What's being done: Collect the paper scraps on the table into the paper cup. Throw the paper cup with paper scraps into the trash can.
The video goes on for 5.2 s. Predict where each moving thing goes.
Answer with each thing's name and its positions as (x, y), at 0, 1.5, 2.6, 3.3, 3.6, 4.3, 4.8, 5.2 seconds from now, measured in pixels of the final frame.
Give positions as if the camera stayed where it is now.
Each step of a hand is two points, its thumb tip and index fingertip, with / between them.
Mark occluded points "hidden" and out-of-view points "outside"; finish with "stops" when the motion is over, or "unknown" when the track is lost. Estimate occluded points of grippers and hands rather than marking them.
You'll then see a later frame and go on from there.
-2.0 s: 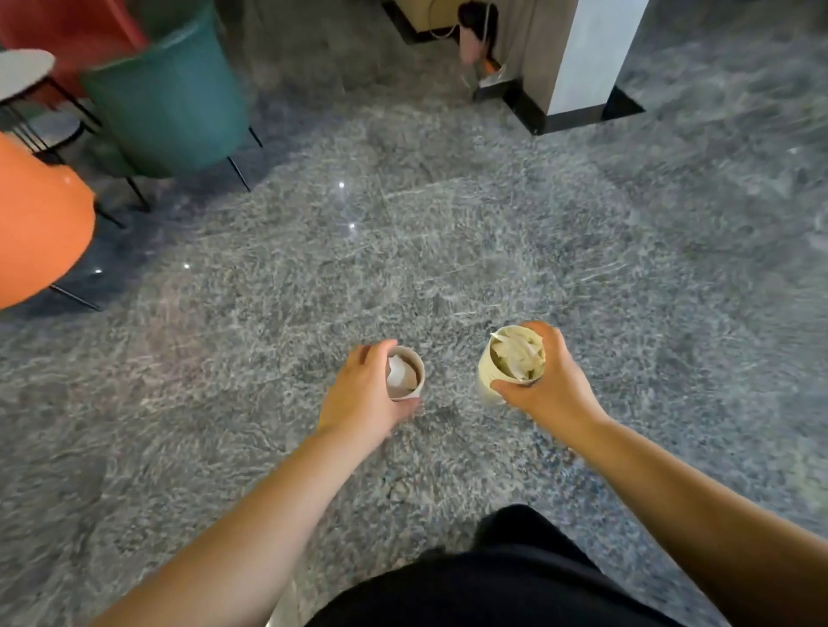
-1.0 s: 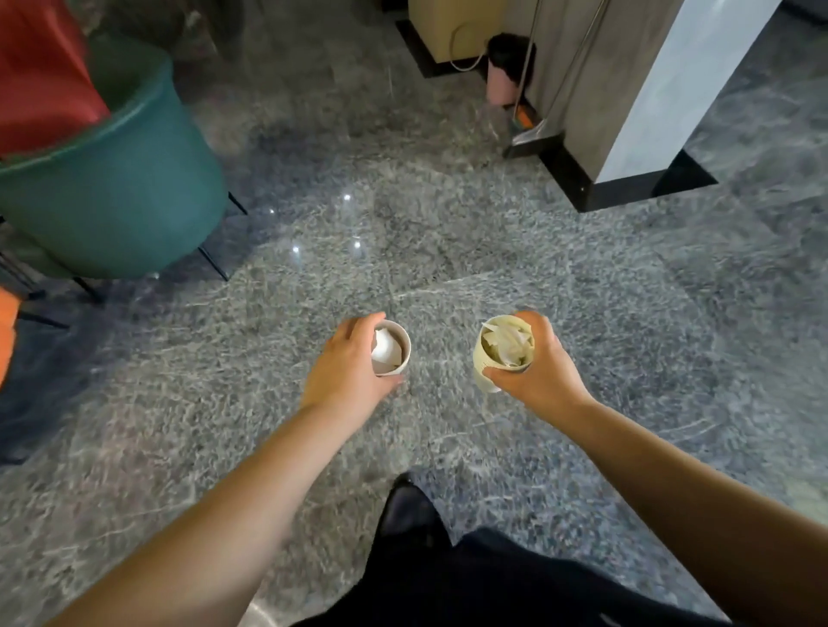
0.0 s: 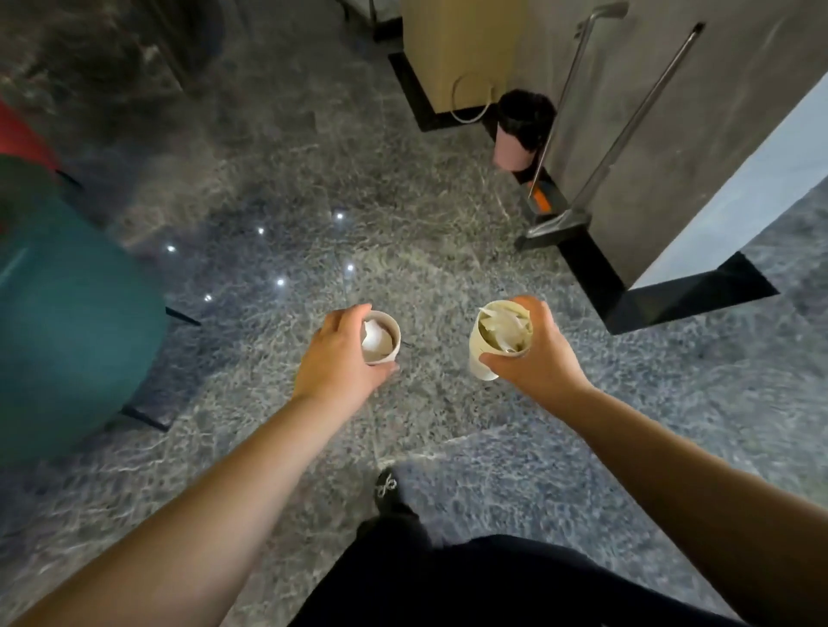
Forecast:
small paper cup with scraps: (379, 339) (427, 8) outside (516, 92) (516, 82) hidden hidden hidden
larger paper cup stuffed with scraps: (501, 335) (473, 10) outside (529, 89) (523, 89) hidden hidden hidden
left hand: (395, 364)/(368, 305) (432, 31)/(423, 7) (509, 5)/outside (510, 97)/(517, 90) (506, 76)/(511, 75) (531, 2)/(535, 5) outside (618, 18)/(622, 19)
right hand: (480, 357)/(508, 305) (465, 30)/(481, 15) (526, 8)/outside (519, 100)/(538, 99) (522, 93)/(539, 94) (515, 31)/(524, 35) (569, 33)/(577, 35) (639, 21)/(658, 27)

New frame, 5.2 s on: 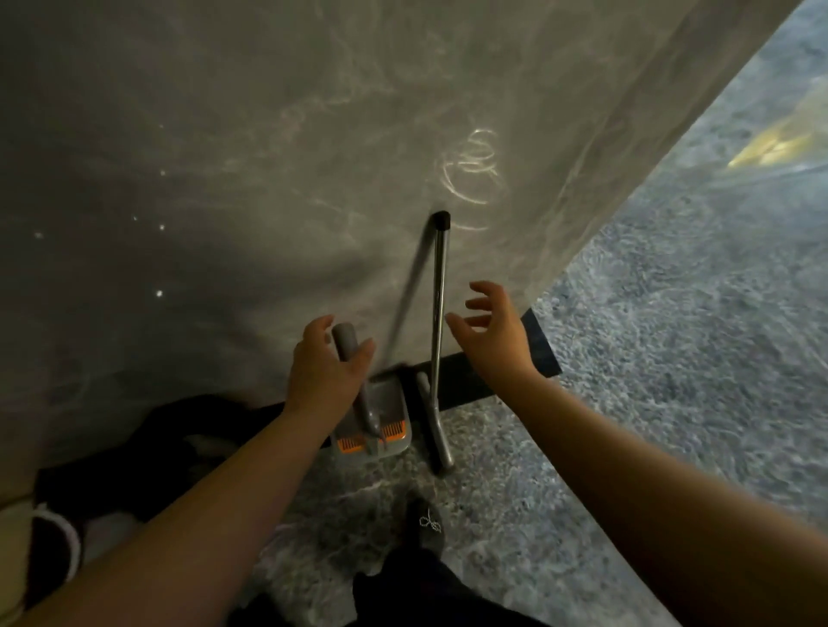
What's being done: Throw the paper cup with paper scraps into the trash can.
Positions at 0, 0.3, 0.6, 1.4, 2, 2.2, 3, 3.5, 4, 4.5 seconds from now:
gray dustpan with orange comb: (375, 421) (398, 387) (395, 372) (326, 483) outside outside outside outside outside outside
metal-handled broom: (437, 336) (437, 336) (438, 336) (458, 412) (438, 521) (423, 574) outside outside outside outside
left hand: (370, 337)/(331, 316) (374, 318)/(360, 315) (366, 324)/(358, 321) (324, 394)/(311, 392) (259, 542)/(263, 508) outside/(252, 593) outside outside outside outside
right hand: (448, 313)/(471, 283) (432, 237)/(462, 211) (434, 220)/(446, 216) (484, 400)/(484, 392) outside outside outside outside outside outside

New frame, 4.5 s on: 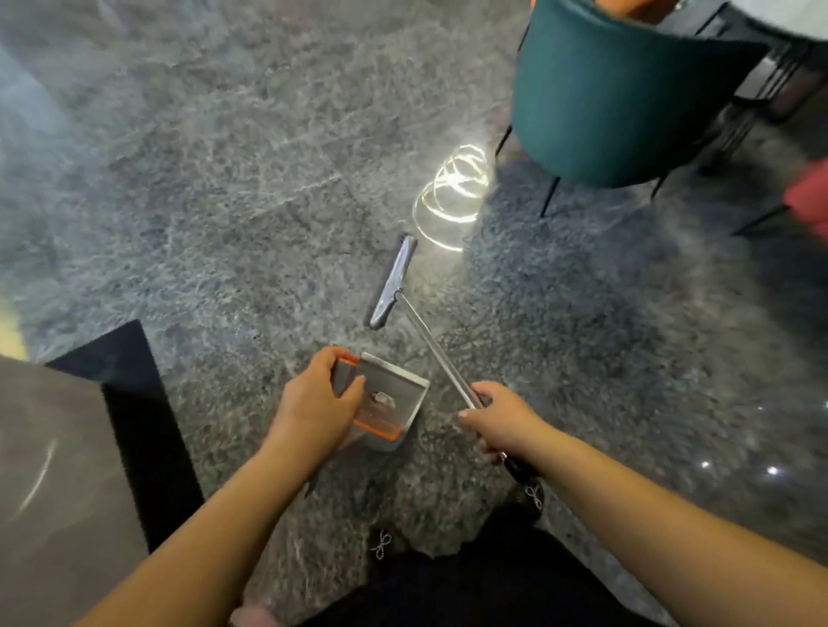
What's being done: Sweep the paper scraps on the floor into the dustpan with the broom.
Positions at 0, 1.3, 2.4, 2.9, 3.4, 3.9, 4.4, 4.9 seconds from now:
gray dustpan with orange comb: (386, 401) outside outside outside outside outside outside outside
metal-handled broom: (436, 352) outside outside outside outside outside outside outside
left hand: (360, 375)/(355, 365) outside outside outside outside outside outside outside
right hand: (460, 412)/(460, 399) outside outside outside outside outside outside outside

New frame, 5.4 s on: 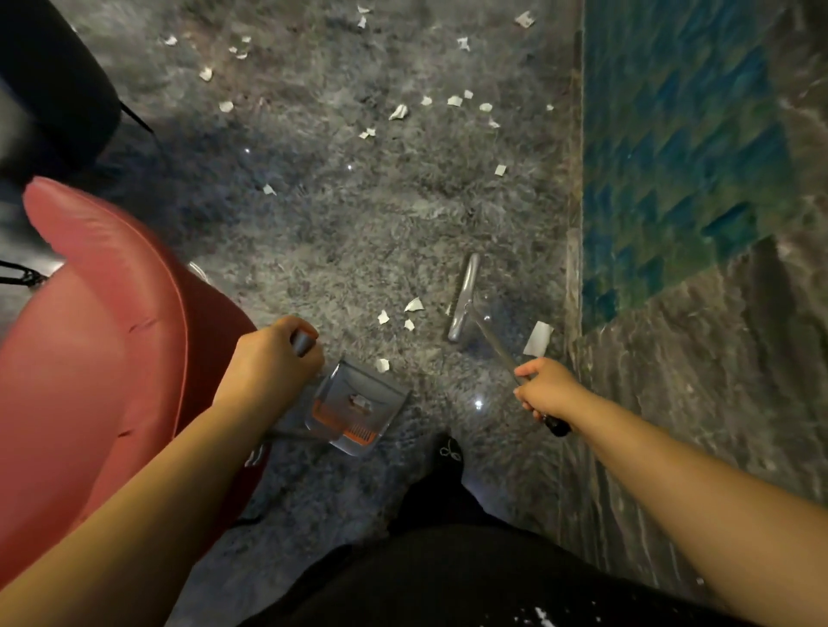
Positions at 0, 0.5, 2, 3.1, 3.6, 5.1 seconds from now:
gray dustpan with orange comb: (357, 407) (384, 352) (334, 334) (326, 376) (422, 316) (530, 224)
metal-handled broom: (493, 341) (500, 321) (440, 328) (408, 381) (511, 342) (547, 284)
large rectangular paper scrap: (538, 339) (538, 339) (538, 339) (538, 339) (538, 339) (482, 334)
left hand: (316, 348)/(315, 341) (335, 318)/(331, 314) (292, 309)/(285, 303) (294, 321)/(287, 316) (394, 271)/(382, 261) (557, 170)/(538, 166)
right hand: (518, 393)/(513, 373) (520, 357)/(516, 346) (456, 359)/(460, 355) (441, 415)/(441, 406) (527, 384)/(526, 382) (552, 320)/(558, 314)

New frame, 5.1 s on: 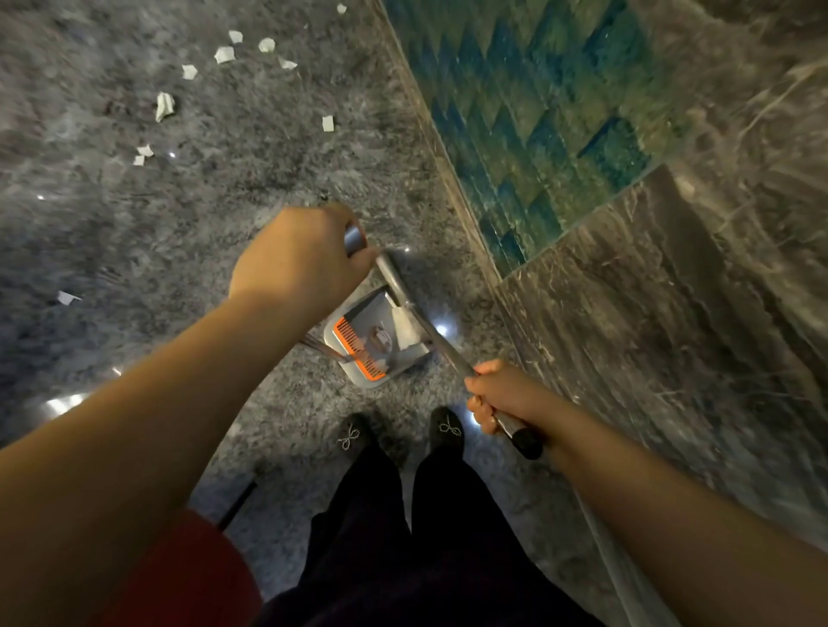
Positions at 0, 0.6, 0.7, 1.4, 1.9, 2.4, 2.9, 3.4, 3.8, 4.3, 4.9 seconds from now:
gray dustpan with orange comb: (378, 336) (278, 330) (242, 317) (120, 55) outside outside outside outside outside outside outside
metal-handled broom: (442, 344) (371, 297) (354, 283) (295, 78) outside outside outside outside outside outside outside
large rectangular paper scrap: (406, 327) (321, 325) (302, 314) (209, 181) (202, 96) (208, 87) (212, 78) (175, 89) (87, 166) outside outside
small square paper scrap: (329, 123) (329, 123) (329, 123) (329, 123) (329, 123) (329, 123) (312, 139) hidden hidden hidden hidden
left hand: (373, 240)/(344, 244) (183, 231)/(165, 238) (139, 227)/(122, 232) outside outside outside outside outside outside outside outside
right hand: (468, 386)/(472, 383) (412, 341)/(409, 334) (395, 326)/(392, 314) (335, 114)/(329, 102) outside outside outside outside outside outside outside

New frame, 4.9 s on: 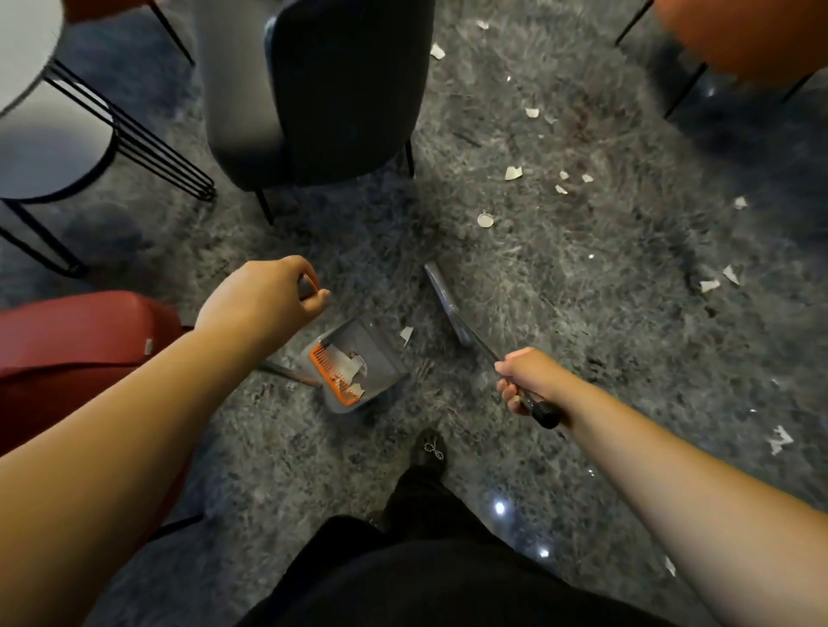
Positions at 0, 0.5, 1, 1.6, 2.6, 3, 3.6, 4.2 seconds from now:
gray dustpan with orange comb: (356, 366) (331, 338) (317, 352) (540, 394) (708, 412) (676, 393) (648, 363) (654, 364)
metal-handled broom: (481, 345) (423, 352) (404, 394) (625, 480) (730, 484) (671, 459) (693, 457) (672, 427)
large rectangular paper scrap: (342, 365) (317, 338) (307, 349) (530, 384) (701, 403) hidden hidden hidden
crumpled paper scrap: (601, 417) (601, 417) (601, 417) (601, 417) (569, 407) (512, 381) (495, 368) (499, 369)
left hand: (326, 287)/(308, 285) (306, 266)/(291, 267) (328, 272)/(312, 271) (550, 332)/(541, 319) (746, 344)/(732, 331) (727, 327)/(713, 316) (702, 312)/(688, 300) (697, 298)/(687, 288)
right hand: (497, 371)/(502, 368) (434, 380)/(433, 376) (427, 431)/(434, 416) (619, 522)/(623, 516) (725, 532)/(730, 534) (674, 505)/(676, 497) (681, 494)/(694, 493) (667, 474)/(673, 466)

